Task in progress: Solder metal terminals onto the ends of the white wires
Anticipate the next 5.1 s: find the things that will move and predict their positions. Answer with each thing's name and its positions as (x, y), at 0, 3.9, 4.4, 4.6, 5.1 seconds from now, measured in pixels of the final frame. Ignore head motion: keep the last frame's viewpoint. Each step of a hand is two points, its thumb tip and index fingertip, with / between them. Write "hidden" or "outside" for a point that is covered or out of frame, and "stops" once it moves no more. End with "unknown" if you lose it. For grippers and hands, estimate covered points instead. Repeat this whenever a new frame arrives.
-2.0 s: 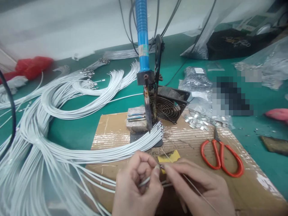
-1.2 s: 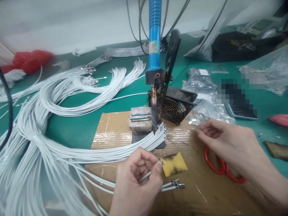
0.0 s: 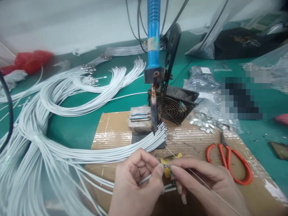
single white wire: (145, 179) (138, 145) stops
left hand: (167, 166)/(159, 174) (152, 136)/(151, 141) (153, 135)/(150, 138) (154, 136)/(150, 140) (153, 138)/(150, 141)

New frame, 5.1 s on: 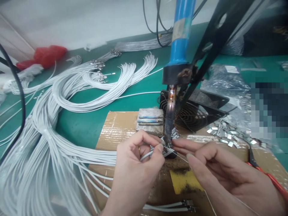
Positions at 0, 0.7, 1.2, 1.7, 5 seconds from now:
single white wire: (147, 155) (147, 155) (146, 156) (146, 156) outside
small metal terminal: (168, 147) (168, 147) (168, 146) (168, 146) outside
left hand: (164, 148)/(161, 152) (166, 147)/(162, 152) (166, 147)/(162, 152) (166, 148)/(162, 152) outside
right hand: (183, 151)/(193, 173) (180, 151)/(194, 167) (185, 153)/(192, 174) (183, 154)/(190, 174) (239, 193)/(223, 201)

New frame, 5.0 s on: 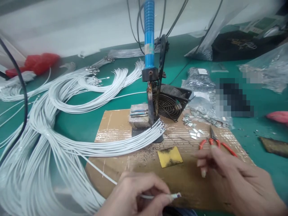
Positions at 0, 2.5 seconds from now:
single white wire: (148, 197) (141, 187)
left hand: (167, 194)/(166, 202) (169, 175)/(164, 181)

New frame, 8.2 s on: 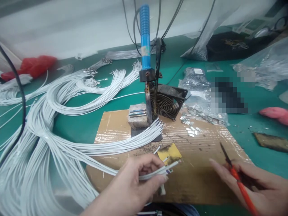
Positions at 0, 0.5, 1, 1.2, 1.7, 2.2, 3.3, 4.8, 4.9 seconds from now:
red-handled scissors: hidden (199, 181) (191, 189) (189, 186) (184, 189) (183, 191) hidden hidden (193, 184)
small bunch of white wires: (153, 174) (153, 166) (153, 165) (152, 166) (150, 172) (150, 173) (152, 177) (154, 178) (154, 181)
left hand: (169, 173)/(166, 175) (167, 168)/(158, 170) (163, 164)/(158, 169) (161, 162)/(157, 171) (169, 168)/(158, 176) (172, 171)/(159, 175) (168, 179)/(168, 167) (159, 169)/(153, 177) (158, 169)/(153, 177)

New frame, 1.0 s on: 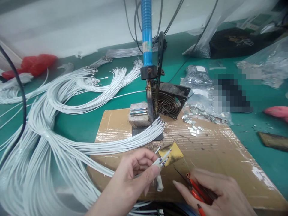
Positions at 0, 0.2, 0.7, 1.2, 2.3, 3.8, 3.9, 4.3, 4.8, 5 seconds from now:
red-handled scissors: (194, 190) (192, 187) (186, 190) (186, 192) hidden hidden (195, 184) (185, 189) stops
small bunch of white wires: (154, 165) (154, 166) (151, 172) (151, 173) (153, 177) (155, 178) (156, 181) (155, 183) (155, 184) (155, 186)
left hand: (165, 163)/(159, 169) (163, 162)/(158, 171) (172, 169)/(159, 175) (174, 171)/(161, 174) (170, 179)/(170, 166) (161, 168)/(155, 177) (160, 169)/(155, 176) (158, 169)/(158, 176) (161, 169)/(161, 176) (164, 171)/(164, 178)
right hand: (177, 177)/(204, 202) (176, 176)/(198, 199) (172, 178)/(192, 202) (170, 181)/(193, 201) unknown

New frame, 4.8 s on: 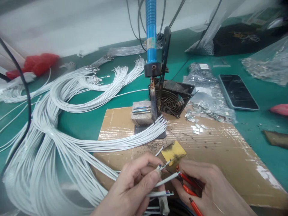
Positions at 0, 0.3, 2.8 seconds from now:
red-handled scissors: (188, 186) (188, 186) (238, 142)
small bunch of white wires: (159, 181) (159, 183) (149, 147)
left hand: (165, 166)/(164, 173) (168, 168)/(167, 175) (156, 154)/(154, 163)
right hand: (176, 177)/(189, 193) (178, 181)/(195, 194) unknown

